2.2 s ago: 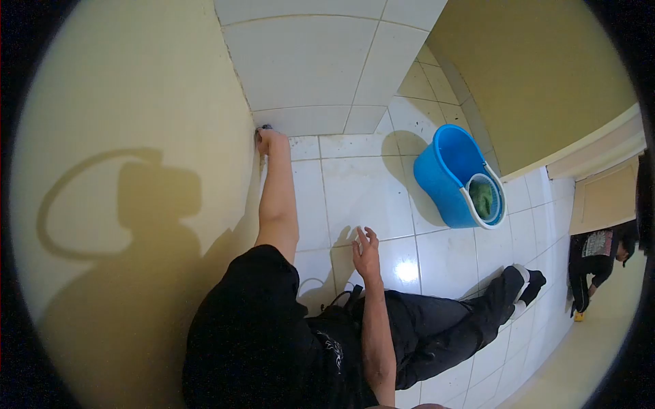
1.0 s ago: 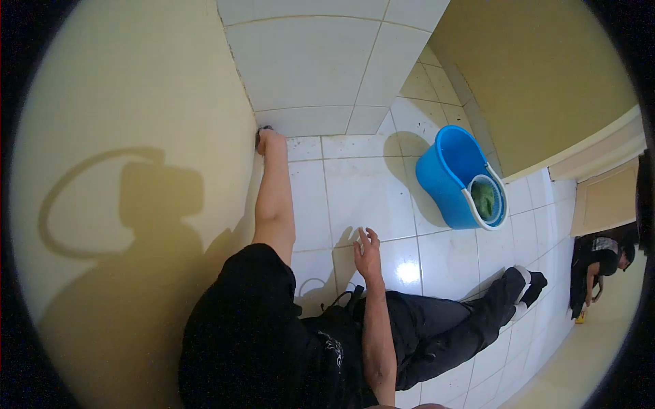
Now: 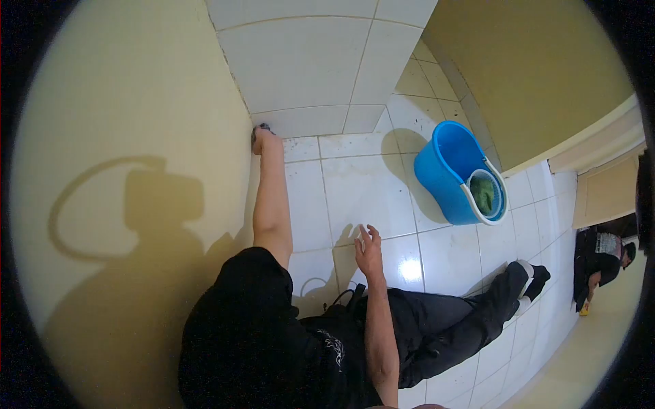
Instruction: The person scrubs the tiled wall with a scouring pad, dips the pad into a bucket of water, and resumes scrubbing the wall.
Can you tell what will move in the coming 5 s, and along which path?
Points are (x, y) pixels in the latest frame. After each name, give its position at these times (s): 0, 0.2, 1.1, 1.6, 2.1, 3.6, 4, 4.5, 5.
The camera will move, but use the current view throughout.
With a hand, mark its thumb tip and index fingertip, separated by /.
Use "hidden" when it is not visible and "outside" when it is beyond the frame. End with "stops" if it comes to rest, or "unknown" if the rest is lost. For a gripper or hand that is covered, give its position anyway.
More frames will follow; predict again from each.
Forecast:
gray steel wool scouring pad: (262, 129) (259, 129) (261, 131) (263, 131) (259, 131) (252, 52) (281, 86) (308, 41) (309, 12)
left hand: (262, 147)/(256, 144) (269, 143)/(263, 141) (265, 153)/(262, 151) (263, 133)/(263, 138) (260, 136)/(262, 143) (266, 54)/(258, 47) (283, 95)/(287, 84) (307, 60)/(315, 49) (305, 35)/(317, 22)

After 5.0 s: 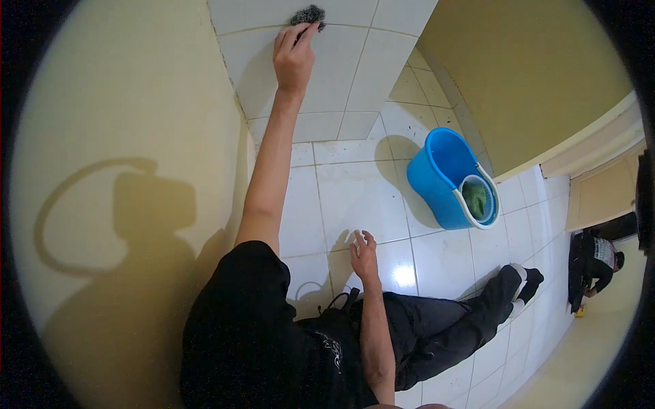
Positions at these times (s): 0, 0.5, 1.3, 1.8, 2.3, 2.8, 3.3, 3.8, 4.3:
gray steel wool scouring pad: (308, 19) (313, 55) (323, 39) (322, 26) (315, 30) (308, 25) (310, 30) (316, 47) (311, 36)
left hand: (303, 42)/(315, 30) (306, 71)/(317, 61) (315, 58)/(327, 47) (317, 48)/(327, 37) (318, 46)/(323, 35) (307, 38)/(318, 28) (310, 46)/(320, 37) (310, 62)/(321, 54) (307, 53)/(317, 45)
right hand: (352, 246)/(356, 232) (352, 247)/(356, 232) (352, 247)/(357, 232) (352, 246)/(357, 233) (277, 250)/(267, 225) (362, 236)/(363, 210) (375, 248)/(383, 228) (375, 248)/(383, 229) (378, 248)/(388, 230)

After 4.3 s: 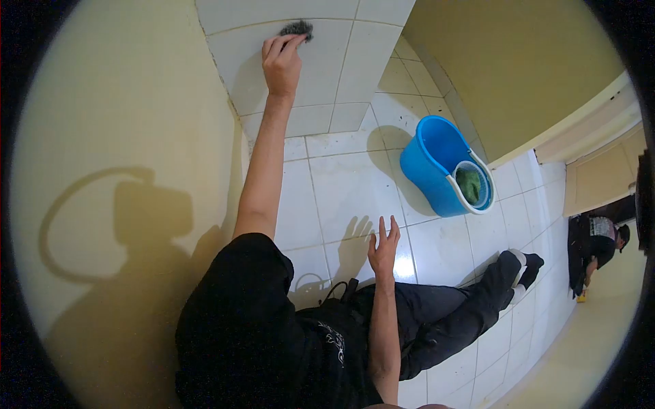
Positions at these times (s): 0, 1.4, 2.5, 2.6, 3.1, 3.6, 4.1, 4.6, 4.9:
gray steel wool scouring pad: (297, 31) (304, 57) (304, 57) (300, 34) (323, 18) (335, 16) (348, 16) (362, 18) (352, 62)
left hand: (293, 48)/(303, 39) (303, 65)/(309, 59) (298, 67)/(307, 60) (297, 50)/(306, 43) (317, 39)/(327, 31) (329, 37)/(337, 29) (340, 33)/(346, 28) (350, 34)/(358, 29) (344, 68)/(351, 64)

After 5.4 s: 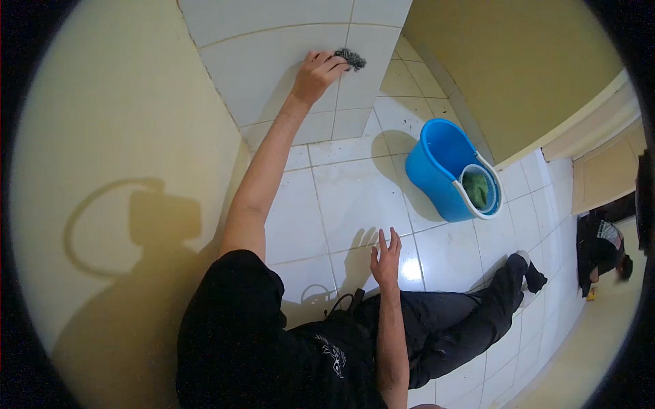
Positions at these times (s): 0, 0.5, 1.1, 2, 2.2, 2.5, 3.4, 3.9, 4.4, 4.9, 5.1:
gray steel wool scouring pad: (349, 59) (352, 49) (357, 26) (349, 55) (353, 28) (353, 48) (328, 78) (322, 49) (325, 77) (327, 93) (296, 42)
left hand: (342, 64)/(347, 60) (342, 55)/(349, 52) (344, 44)/(351, 39) (340, 62)/(347, 57) (341, 45)/(348, 40) (341, 55)/(347, 51) (316, 85)/(321, 82) (315, 69)/(322, 64) (317, 85)/(323, 81) (317, 96)/(323, 95) (296, 62)/(301, 58)

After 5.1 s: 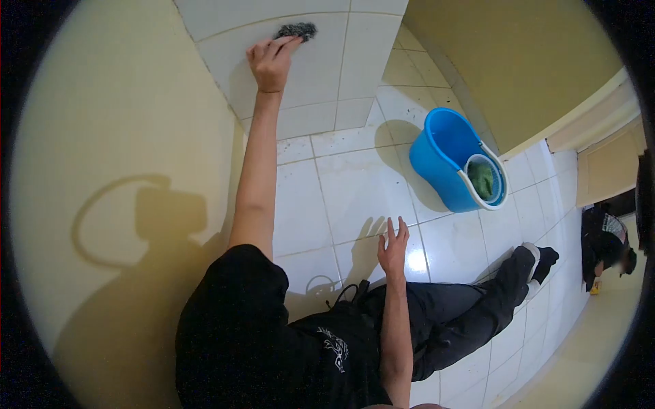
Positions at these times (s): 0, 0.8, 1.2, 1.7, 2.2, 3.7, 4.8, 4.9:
gray steel wool scouring pad: (296, 33) (419, 97) hidden hidden hidden (444, 129) hidden hidden
left hand: (296, 52)/(301, 48) (414, 108)/(417, 107) (442, 145)/(444, 144) (437, 161)/(439, 157) (436, 157)/(436, 155) (448, 134)/(444, 131) (446, 134)/(445, 132) (444, 129)/(444, 126)

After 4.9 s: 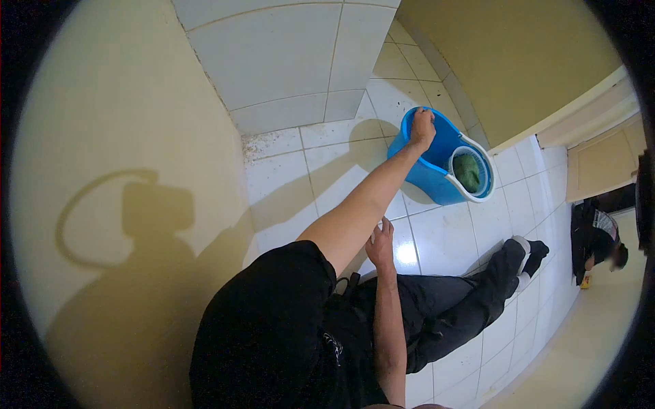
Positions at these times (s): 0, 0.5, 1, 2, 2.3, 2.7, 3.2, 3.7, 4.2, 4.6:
gray steel wool scouring pad: hidden (442, 134) (444, 144) hidden hidden hidden (440, 138) (434, 125) (425, 108) (324, 102)
left hand: (433, 124)/(433, 121) (439, 140)/(443, 137) (442, 145)/(446, 143) (431, 127)/(433, 123) (432, 130)/(436, 125) (433, 126)/(434, 124) (439, 139)/(441, 135) (436, 121)/(438, 119) (419, 106)/(413, 99) (326, 105)/(315, 106)

